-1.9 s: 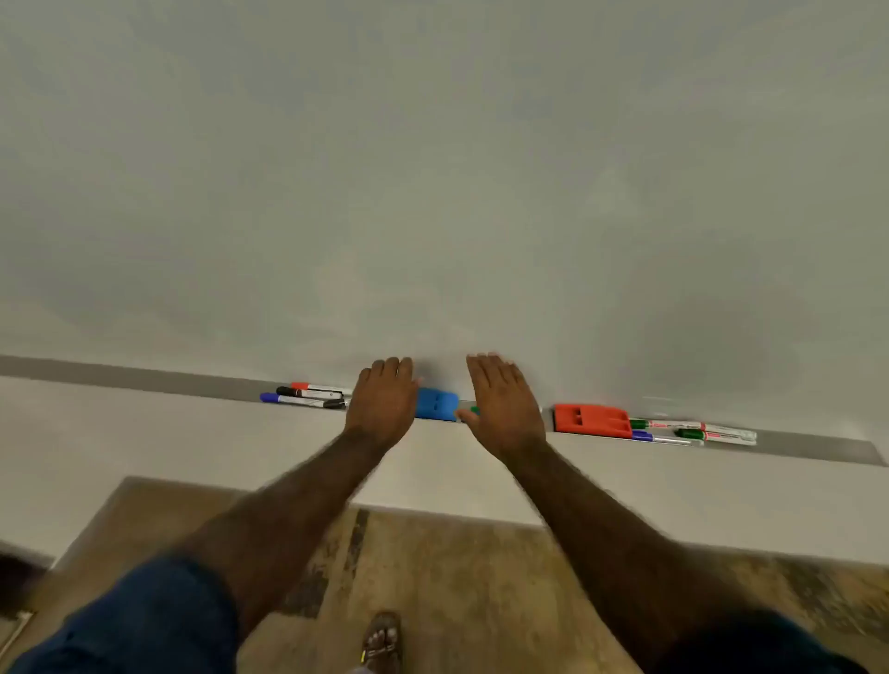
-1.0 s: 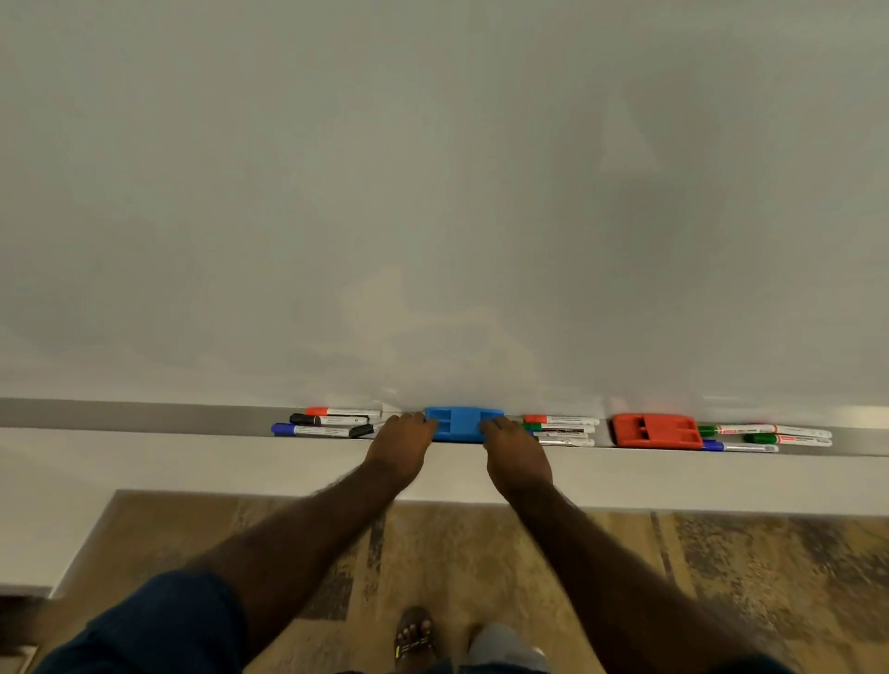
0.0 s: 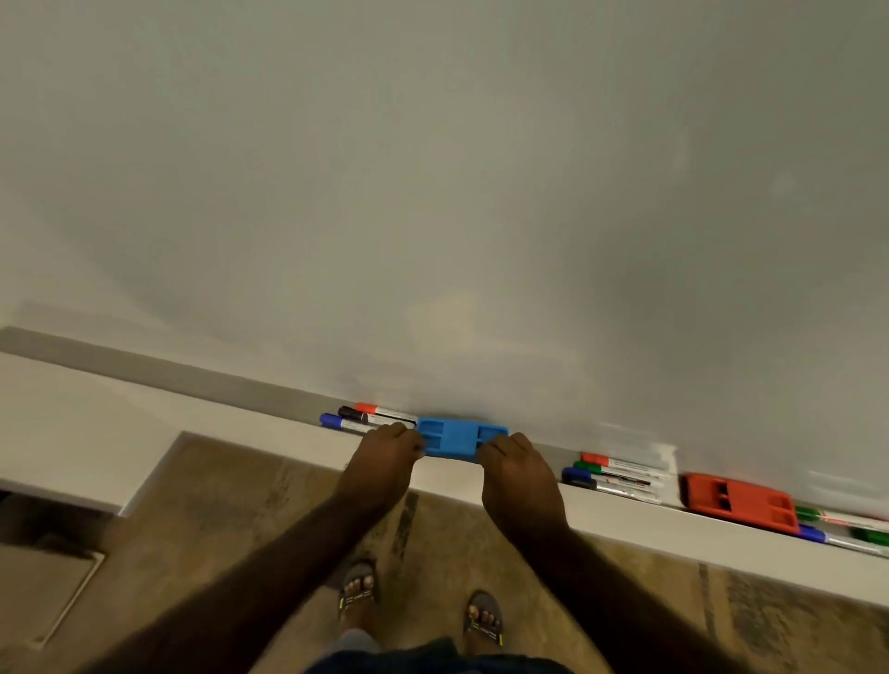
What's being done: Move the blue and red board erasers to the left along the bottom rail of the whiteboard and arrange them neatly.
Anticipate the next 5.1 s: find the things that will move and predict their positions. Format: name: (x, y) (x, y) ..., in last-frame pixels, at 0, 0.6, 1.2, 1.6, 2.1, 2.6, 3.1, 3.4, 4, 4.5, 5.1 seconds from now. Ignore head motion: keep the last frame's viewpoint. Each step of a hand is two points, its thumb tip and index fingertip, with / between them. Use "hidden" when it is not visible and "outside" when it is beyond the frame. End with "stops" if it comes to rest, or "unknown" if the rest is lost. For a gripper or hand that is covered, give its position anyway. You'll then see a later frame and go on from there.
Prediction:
blue board eraser: (460, 439) (247, 392) (215, 382) stops
black-capped marker: (410, 435) (410, 435) (410, 435) (410, 435) (410, 435) (410, 435) (410, 435) (410, 435) (410, 435) (448, 439) (453, 443)
blue-capped marker: (353, 425) (353, 425) (353, 425) (353, 425) (353, 425) (353, 425) (353, 425) (353, 425) (351, 423) (443, 447) (469, 456)
left hand: (421, 454)/(423, 443) (192, 401)/(193, 390) (150, 394)/(164, 376) (157, 396)/(154, 376) (319, 420)/(309, 404) (325, 421)/(319, 402) (324, 409)/(330, 400) (321, 405)/(331, 401) (332, 402)/(338, 403) (349, 409)/(356, 415) (367, 414)/(369, 417)
right hand: (480, 479)/(477, 458) (250, 411)/(252, 397) (218, 402)/(220, 385) (214, 408)/(219, 391) (382, 472)/(379, 454) (416, 452)/(399, 437) (386, 436)/(383, 427) (374, 430)/(378, 430) (376, 428)/(380, 425) (462, 457)/(465, 441) (558, 471)/(540, 451)

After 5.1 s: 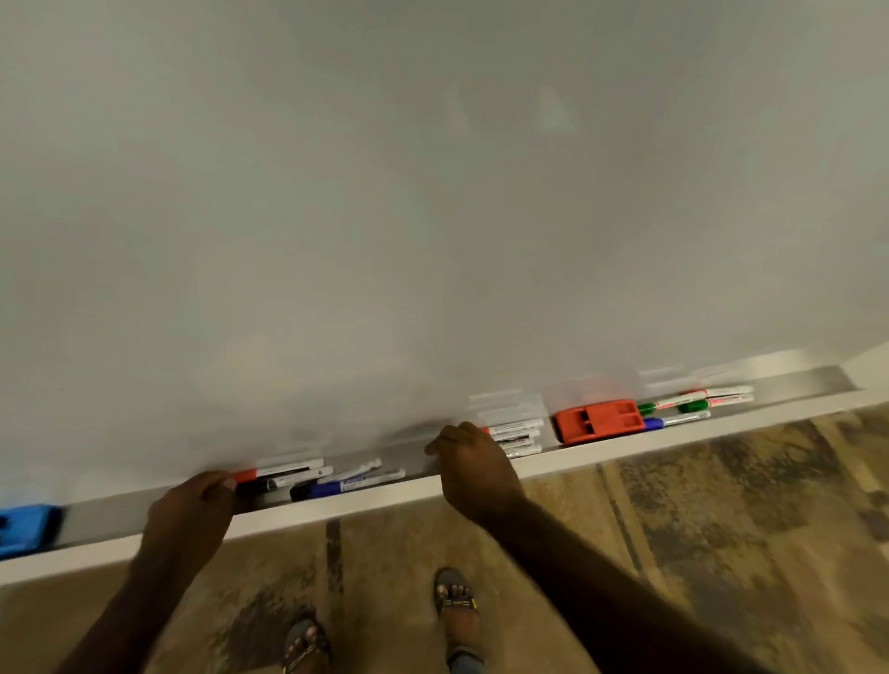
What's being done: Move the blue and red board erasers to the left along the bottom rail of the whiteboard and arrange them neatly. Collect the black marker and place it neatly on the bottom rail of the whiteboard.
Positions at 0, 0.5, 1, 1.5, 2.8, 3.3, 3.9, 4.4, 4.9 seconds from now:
red board eraser: (599, 421) (599, 421) (604, 421) (606, 418) (210, 481) (117, 507) stops
left hand: (227, 487)/(233, 489) (539, 439)/(535, 434) (588, 436)/(580, 443) (594, 442)/(600, 438) (149, 526)/(176, 519) (47, 570)/(65, 566) (49, 570)/(58, 569) (68, 573)/(88, 545) (263, 525)/(269, 509)
right hand: (453, 465)/(431, 451) (625, 453)/(627, 428) (649, 441)/(639, 441) (644, 435)/(640, 430) (241, 509)/(213, 504) (138, 537)/(111, 536) (131, 533)/(111, 527) (270, 516)/(259, 504) (380, 477)/(360, 462)

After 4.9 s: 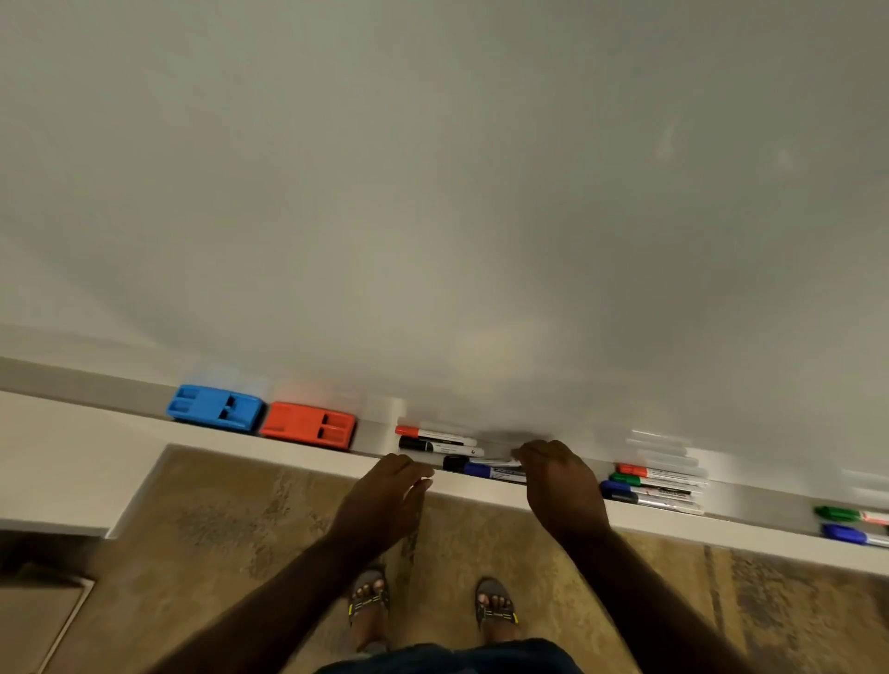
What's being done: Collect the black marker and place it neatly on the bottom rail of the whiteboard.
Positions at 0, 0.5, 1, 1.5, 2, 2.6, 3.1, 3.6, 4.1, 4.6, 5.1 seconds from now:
black-capped marker: (482, 463) (482, 461) (477, 463) (379, 487) (365, 481) (377, 476) (370, 500) (369, 497) (397, 479) (400, 471) (395, 447)
black-capped marker: (440, 447) (440, 447) (440, 447) (440, 447) (411, 453) (397, 472) (394, 499) (394, 495) (419, 478) (422, 469) (417, 443)
red-capped marker: (436, 435) (436, 435) (436, 435) (436, 435) (436, 435) (436, 435) (423, 455) (430, 446) (523, 457) (524, 455) (534, 462)
left hand: (426, 483)/(430, 471) (476, 486)/(475, 482) (483, 481)/(491, 492) (382, 481)/(395, 476) (371, 475)/(382, 471) (392, 474)/(412, 468) (377, 484)/(394, 485) (373, 481)/(393, 484) (399, 466)/(416, 467) (403, 459)/(417, 457) (402, 436)/(417, 433)
right hand: (530, 478)/(514, 457) (524, 476)/(517, 467) (517, 489)/(514, 469) (453, 474)/(434, 456) (433, 471)/(422, 458) (397, 477)/(400, 473) (450, 461)/(431, 451) (457, 459)/(446, 451) (548, 481)/(541, 472) (543, 479)/(539, 460) (425, 454)/(427, 445)

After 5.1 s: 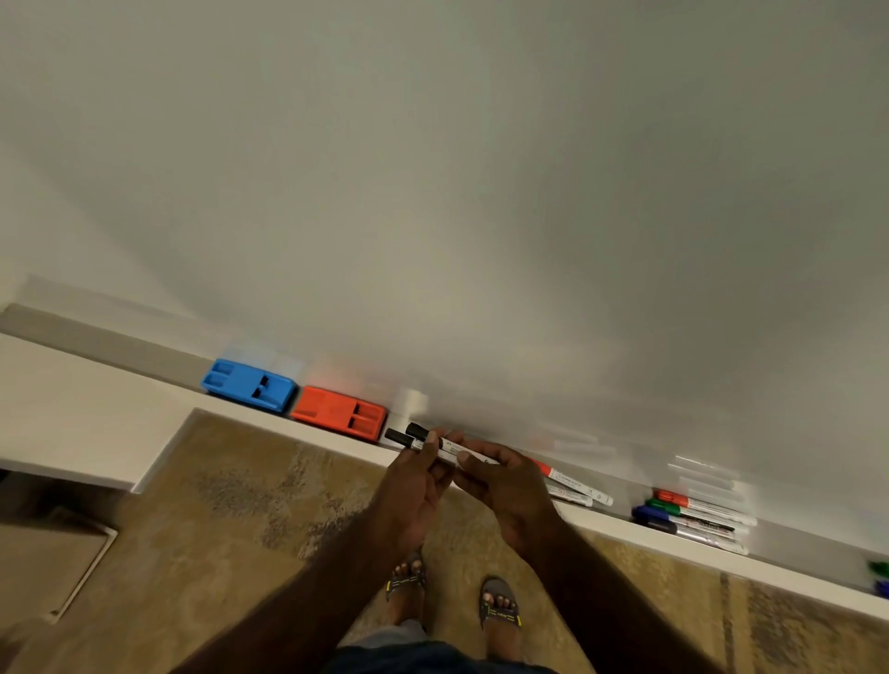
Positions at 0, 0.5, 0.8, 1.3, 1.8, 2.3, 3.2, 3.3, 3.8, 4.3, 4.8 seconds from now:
black-capped marker: (696, 536) (696, 536) (696, 536) (696, 536) (696, 536) (696, 536) (654, 516) (626, 505) (460, 437) (439, 431) (445, 434)
left hand: (435, 437)/(451, 435) (408, 446)/(395, 424) (426, 457)/(419, 422) (408, 473)/(407, 440) (462, 476)/(460, 435) (629, 530)/(635, 508) (614, 519)/(626, 491) (576, 509)/(594, 479) (427, 449)/(417, 419) (412, 443)/(420, 416) (414, 441)/(416, 415)
right hand: (458, 459)/(459, 449) (454, 452)/(461, 440) (450, 454)/(449, 442) (452, 462)/(445, 451) (577, 502)/(573, 485) (724, 557)/(719, 538) (696, 541)/(690, 526) (667, 527)/(660, 514) (504, 477)/(493, 456) (468, 461)/(462, 445) (478, 459)/(482, 447)

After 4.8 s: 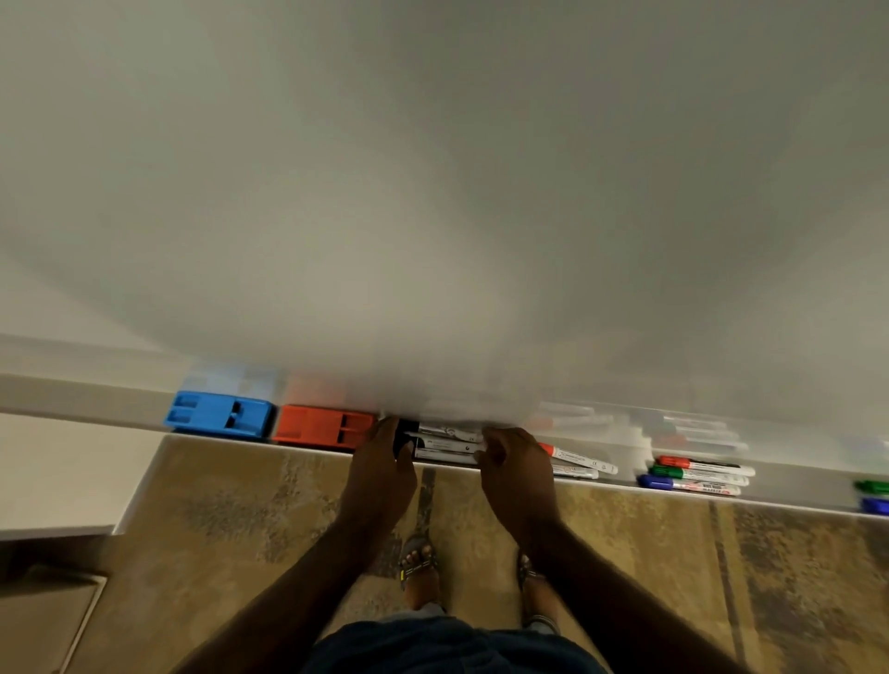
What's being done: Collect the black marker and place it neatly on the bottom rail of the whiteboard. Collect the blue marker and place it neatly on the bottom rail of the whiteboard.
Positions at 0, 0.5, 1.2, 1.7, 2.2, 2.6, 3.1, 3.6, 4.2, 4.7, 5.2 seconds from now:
blue-capped marker: (568, 470) (568, 470) (568, 470) (559, 466) (581, 513) (581, 536) (596, 538) (642, 540) (652, 547) (674, 542) (683, 541)
red-capped marker: (575, 459) (575, 459) (568, 457) (594, 457) (594, 457) (591, 475) (608, 471) (750, 470) (813, 482) (852, 510) (852, 510)
left hand: (410, 447)/(408, 418) (415, 446)/(413, 422) (492, 474)/(480, 447) (515, 495)/(512, 483) (567, 502)/(568, 491) (555, 519)/(559, 507) (565, 519)/(569, 509) (606, 518)/(612, 513) (615, 525)/(615, 516) (632, 524)/(636, 515) (641, 521)/(644, 512)
right hand: (479, 452)/(481, 439) (491, 455)/(491, 453) (584, 477)/(562, 462) (559, 480)/(555, 451) (576, 534)/(568, 511) (609, 479)/(592, 458) (633, 481)/(614, 468) (789, 519)/(772, 495) (859, 530)/(839, 503) (767, 497)/(749, 489) (707, 490)/(694, 467)

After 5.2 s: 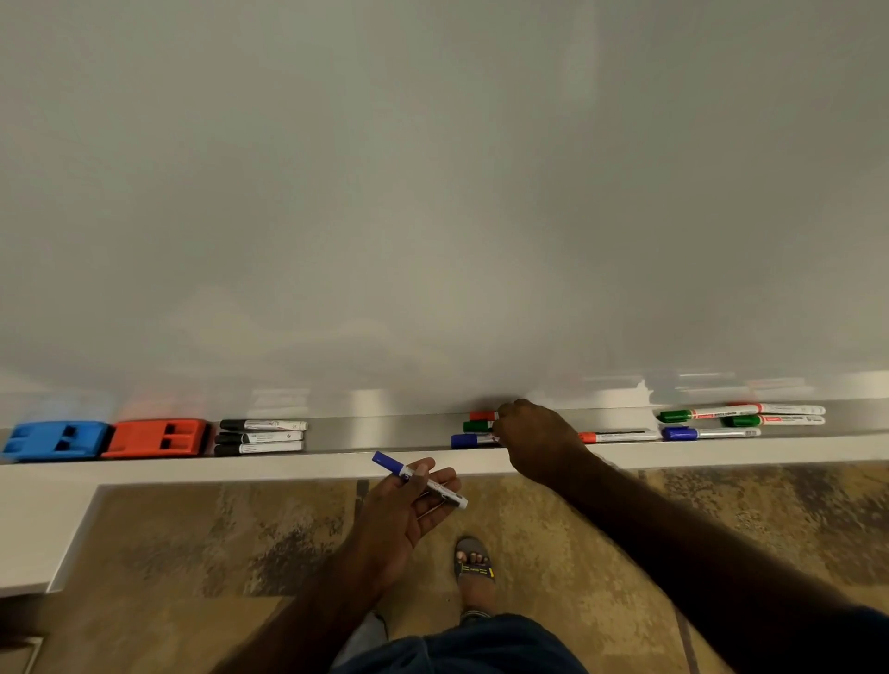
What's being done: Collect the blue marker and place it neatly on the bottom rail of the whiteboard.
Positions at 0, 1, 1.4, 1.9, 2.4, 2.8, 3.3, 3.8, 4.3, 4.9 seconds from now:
blue-capped marker: (420, 479) (430, 475) (446, 470) (497, 473) (532, 478) (528, 475) (525, 477) (479, 456) (345, 458) (328, 438)
blue-capped marker: (486, 439) (479, 439) (468, 469) (516, 475) (552, 483) (547, 479) (543, 480) (499, 457) (363, 453) (352, 425)
blue-capped marker: (711, 434) (711, 434) (711, 434) (711, 434) (711, 434) (701, 436) (691, 438) (504, 434) (367, 433) (354, 414)
left hand: (421, 474)/(434, 467) (431, 469)/(444, 463) (455, 466)/(465, 459) (504, 464)/(515, 461) (542, 468)/(549, 471) (537, 467)/(546, 469) (532, 468)/(538, 468) (489, 453)/(494, 447) (357, 435)/(373, 438) (342, 418)/(356, 419)
right hand: (505, 440)/(498, 422) (487, 448)/(488, 421) (465, 478)/(475, 474) (633, 466)/(621, 452) (740, 453)/(713, 429) (742, 449)/(708, 427) (702, 444)/(697, 427) (514, 445)/(503, 433) (373, 436)/(378, 413) (369, 420)/(375, 410)

